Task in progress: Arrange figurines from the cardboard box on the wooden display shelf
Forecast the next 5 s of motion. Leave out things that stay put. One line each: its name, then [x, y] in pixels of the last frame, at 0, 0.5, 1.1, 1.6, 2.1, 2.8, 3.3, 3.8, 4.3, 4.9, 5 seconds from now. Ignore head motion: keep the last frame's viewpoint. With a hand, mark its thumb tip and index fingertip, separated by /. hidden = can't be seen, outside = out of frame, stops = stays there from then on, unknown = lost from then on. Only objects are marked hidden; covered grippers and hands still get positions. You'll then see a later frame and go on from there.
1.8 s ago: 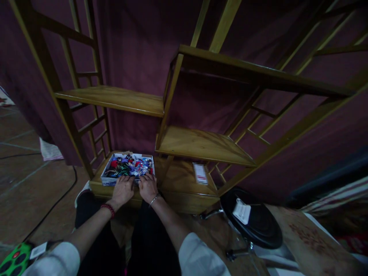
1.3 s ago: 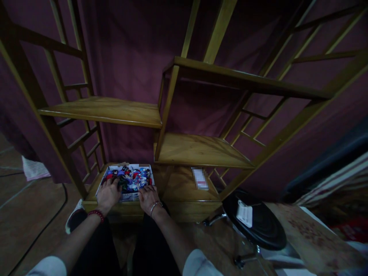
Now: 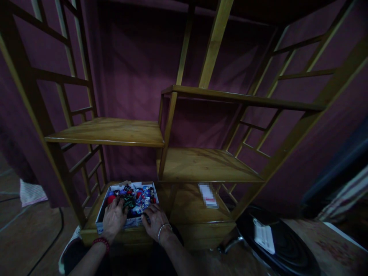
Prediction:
left hand: [124, 206]/[124, 200] [125, 206]/[122, 199] [126, 208]/[124, 196] [146, 220]/[145, 211] unknown
right hand: [143, 216]/[142, 214] [140, 214]/[140, 215] [143, 215]/[142, 213] [151, 223]/[150, 214] [155, 230]/[154, 214] [151, 219]/[148, 211] [152, 219]/[148, 212] [156, 219]/[151, 211] [151, 223]/[147, 212] [148, 218]/[147, 205] [148, 217]/[147, 205]

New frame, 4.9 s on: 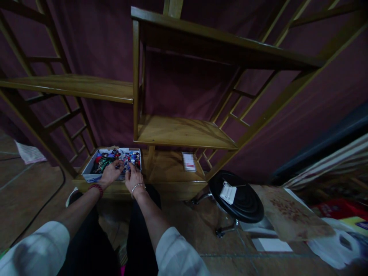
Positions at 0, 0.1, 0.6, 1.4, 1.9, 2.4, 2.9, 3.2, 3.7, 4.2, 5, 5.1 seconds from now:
green and black figurine: [104, 163] [104, 163] [104, 163] [104, 163] [104, 163] [107, 155] [106, 157] [103, 155] [109, 149] [121, 150] [126, 151] [127, 150]
lavender and white figurine: [125, 163] [126, 164] [125, 165] [118, 162] [117, 160] [120, 157] hidden hidden hidden hidden hidden hidden
left hand: [123, 166]/[123, 164] [122, 166]/[123, 165] [118, 165]/[120, 164] [107, 161]/[110, 160] [110, 161]/[114, 158] [108, 158]/[105, 152] [106, 161]/[106, 151] [101, 158]/[102, 150] [108, 153]/[109, 146] [122, 153]/[120, 145] [113, 153]/[118, 147] [106, 154]/[110, 151]
right hand: [128, 172]/[128, 163] [128, 171]/[129, 163] [128, 169]/[126, 166] [131, 162]/[129, 160] [119, 159]/[122, 156] [121, 156]/[123, 151] [125, 154]/[127, 148] [129, 153]/[128, 146] [129, 156]/[128, 149] [126, 151]/[126, 156] [127, 154]/[130, 150] [127, 154]/[130, 150]

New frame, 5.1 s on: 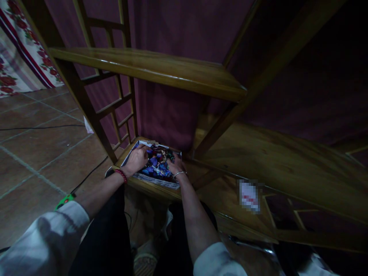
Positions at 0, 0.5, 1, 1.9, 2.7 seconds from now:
left hand: [146, 154]/[151, 151] [135, 161]/[140, 159] unknown

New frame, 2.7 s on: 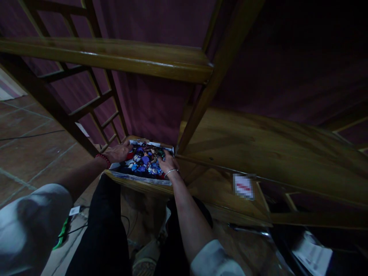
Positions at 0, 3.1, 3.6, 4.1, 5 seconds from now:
left hand: [128, 154]/[132, 151] [138, 149]/[139, 145] [136, 163]/[144, 156] [137, 166]/[144, 159] [135, 160]/[143, 154]

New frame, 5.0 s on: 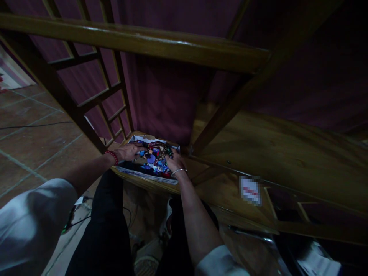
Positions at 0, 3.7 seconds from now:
left hand: [141, 157]/[148, 151] [152, 157]/[159, 152]

